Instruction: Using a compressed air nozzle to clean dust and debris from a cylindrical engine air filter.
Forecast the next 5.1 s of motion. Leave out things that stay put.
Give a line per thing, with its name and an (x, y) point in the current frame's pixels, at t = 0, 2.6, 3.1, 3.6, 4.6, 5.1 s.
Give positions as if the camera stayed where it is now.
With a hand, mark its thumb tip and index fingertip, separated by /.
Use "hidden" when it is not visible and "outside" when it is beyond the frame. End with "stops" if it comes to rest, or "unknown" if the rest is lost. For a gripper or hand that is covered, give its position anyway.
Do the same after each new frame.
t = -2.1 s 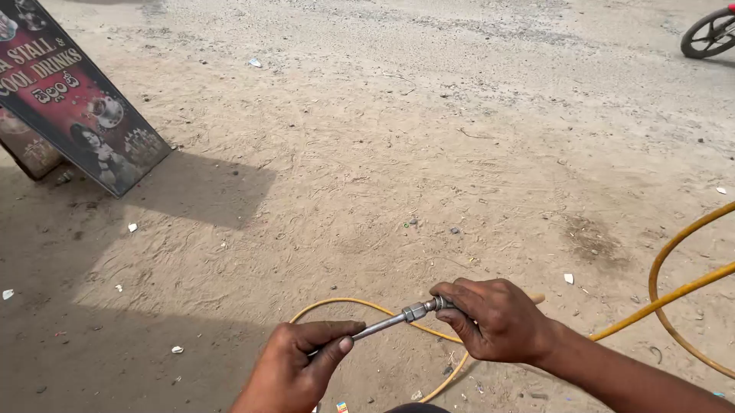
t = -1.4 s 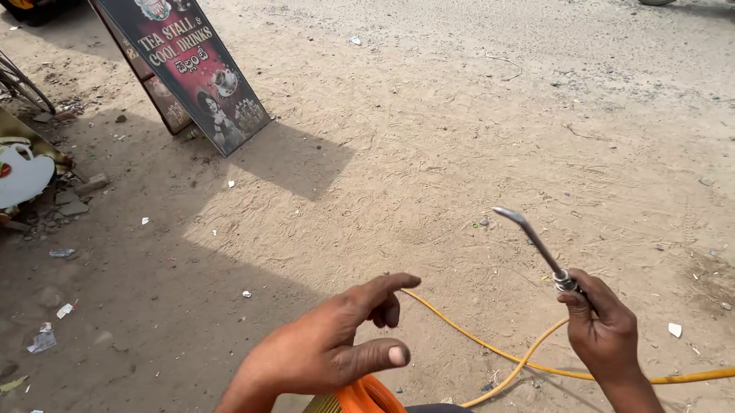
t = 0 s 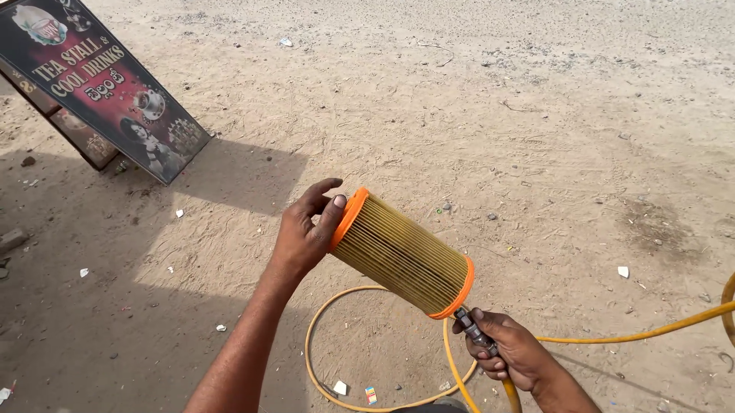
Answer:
yellow cylindrical air filter with orange ends: (401, 254) (413, 260) (411, 266) (416, 275) (407, 293) (411, 286)
metal air nozzle on yellow hose: (472, 327) hidden hidden (500, 336) (480, 339) (483, 334)
left hand: (338, 198)/(335, 181) (359, 202)/(348, 201) (357, 200)/(350, 204) (358, 213)/(356, 215) (364, 230)/(354, 227) (362, 228)/(352, 222)

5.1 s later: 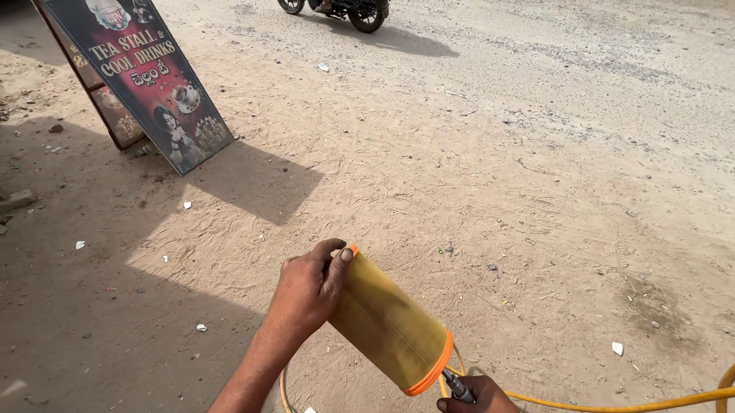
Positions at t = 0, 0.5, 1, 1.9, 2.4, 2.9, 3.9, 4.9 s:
yellow cylindrical air filter with orange ends: (386, 321) (389, 320) (370, 300) (357, 276) (358, 272) (342, 287) outside outside
metal air nozzle on yellow hose: (457, 387) (461, 388) (459, 385) (412, 356) (421, 327) (422, 349) (371, 380) outside
left hand: (349, 253)/(342, 246) (339, 246)/(339, 244) (311, 239)/(320, 237) (357, 277)/(332, 252) (357, 305)/(403, 285) (280, 248)/(281, 240) (142, 400)/(148, 402) unknown
right hand: (444, 405)/(463, 407) (449, 407)/(474, 410) outside (406, 369)/(413, 364) (421, 331)/(421, 341) (433, 353)/(423, 364) (361, 372)/(372, 394) outside

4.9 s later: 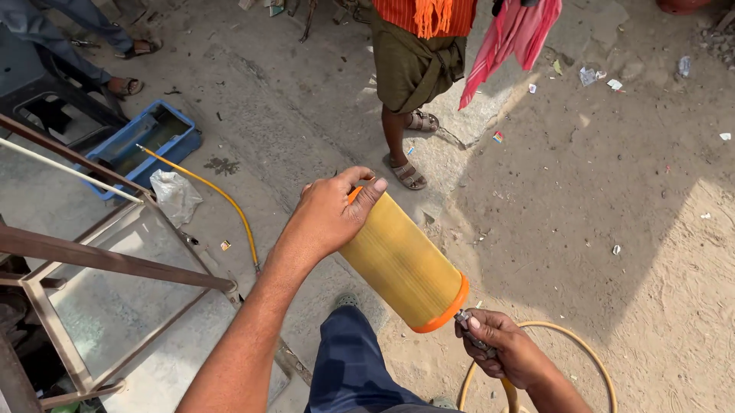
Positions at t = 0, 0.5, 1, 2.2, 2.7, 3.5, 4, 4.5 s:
yellow cylindrical air filter with orange ends: (400, 262) (357, 227) (348, 237) (407, 231) (431, 239) (419, 234) (426, 229) (433, 238)
metal air nozzle on yellow hose: (470, 325) (431, 282) (458, 289) (478, 273) (486, 276) (501, 283) (513, 280) (524, 284)
left hand: (383, 185)/(367, 176) (326, 175)/(309, 170) (271, 183)/(280, 179) (332, 170)/(331, 166) (361, 182)/(341, 177) (351, 183)/(336, 180) (360, 190)/(342, 181) (364, 197)/(344, 185)
right hand: (471, 316)/(464, 334) (409, 294)/(419, 298) (455, 314)/(472, 315) (486, 287)/(493, 286) unknown

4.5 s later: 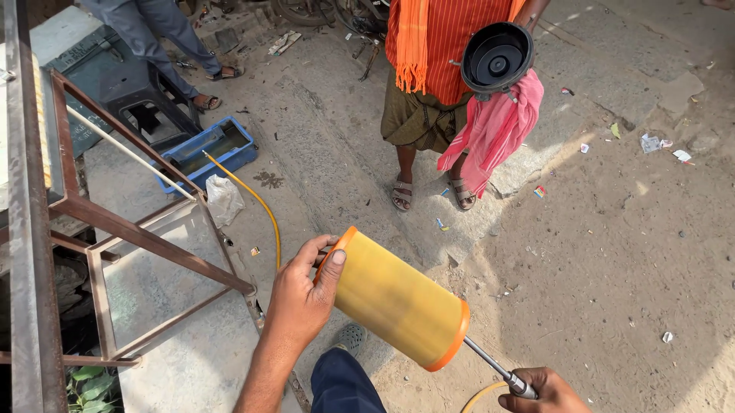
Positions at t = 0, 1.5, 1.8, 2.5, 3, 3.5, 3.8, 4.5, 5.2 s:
yellow cylindrical air filter with orange ends: (395, 299) (392, 308) (395, 303) (398, 299) (394, 309) (399, 309) (392, 306) (398, 315) (385, 301)
metal air nozzle on yellow hose: (502, 372) (462, 358) (496, 364) (487, 365) (498, 374) (490, 366) (493, 373) (467, 368) (500, 373)
left hand: (340, 248)/(333, 234) (345, 257)/(335, 240) (339, 257)/(333, 240) (344, 255)/(338, 243) (345, 256)/(336, 244) (349, 260)/(340, 247) (343, 264)/(331, 246) (352, 264)/(335, 243) (318, 251)/(325, 239)
right hand: (498, 390)/(515, 393) (443, 370)/(446, 372) (489, 392)/(504, 398) (481, 388)/(499, 393) (491, 394)/(509, 399) (485, 391)/(503, 397) (485, 395)/(506, 399) (448, 378)/(456, 383) (496, 409)/(516, 411)

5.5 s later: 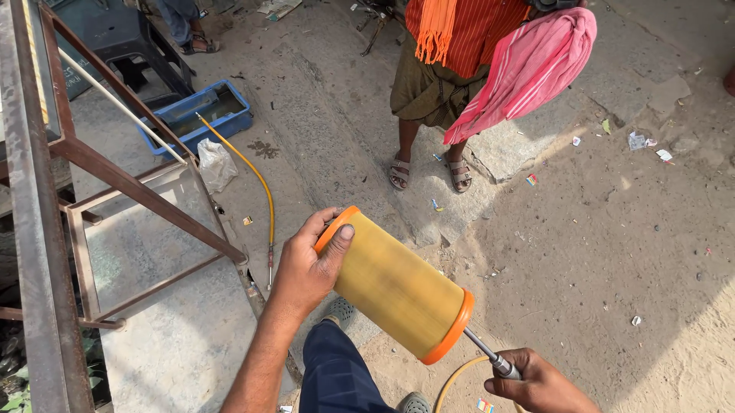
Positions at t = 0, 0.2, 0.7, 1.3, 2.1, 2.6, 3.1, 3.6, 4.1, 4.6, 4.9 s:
yellow cylindrical air filter with orange ends: (397, 286) (395, 294) (372, 284) (360, 355) (351, 360) (351, 365) (348, 364) (353, 379) stops
metal air nozzle on yellow hose: (491, 356) (458, 357) (431, 389) (463, 337) (452, 341) (433, 357) (418, 394) (417, 408) (424, 394) (428, 370) (425, 398)
left hand: (348, 228)/(340, 212) (365, 237)/(346, 224) (338, 235)/(347, 235) (373, 331)/(360, 303) (360, 351)/(360, 310) (353, 355)/(363, 345) (351, 353)/(355, 344) (352, 358)/(355, 350) (350, 358)/(358, 354) (351, 357)/(354, 353) (351, 361)/(362, 355)
right hand: (488, 389)/(512, 385) (451, 365)/(449, 359) (444, 390)/outside (479, 359)/(482, 375) (465, 360)/(473, 378) (451, 376)/(465, 394) (443, 405)/(452, 412) outside (447, 407)/outside (450, 389)/(459, 404) (449, 411)/outside

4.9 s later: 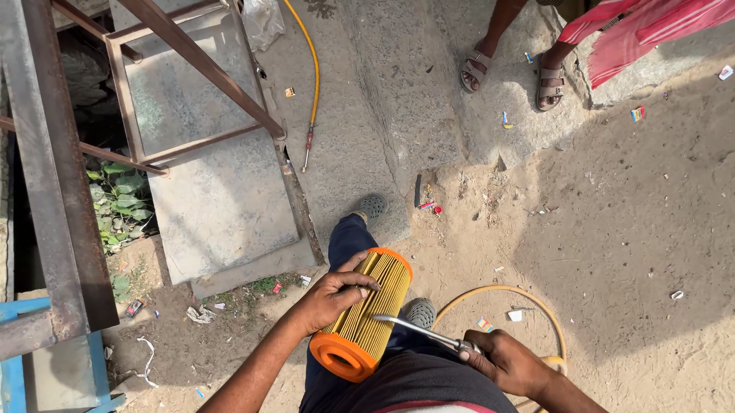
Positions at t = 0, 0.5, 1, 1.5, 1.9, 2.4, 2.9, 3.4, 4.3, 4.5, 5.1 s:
metal air nozzle on yellow hose: (436, 335) (433, 333) (432, 326) (446, 300) (426, 323) (429, 337) (441, 302) (454, 278) (438, 301) (452, 277) (445, 295)
right hand: (460, 354)/(469, 361) (456, 350)/(468, 358) (454, 345)/(467, 356) (470, 322)/(488, 339) (453, 338)/(466, 343) (456, 351)/(468, 355) (465, 322)/(473, 328) (470, 300)/(484, 319) (460, 321)/(473, 331) (471, 300)/(485, 319) (465, 315)/(476, 324)

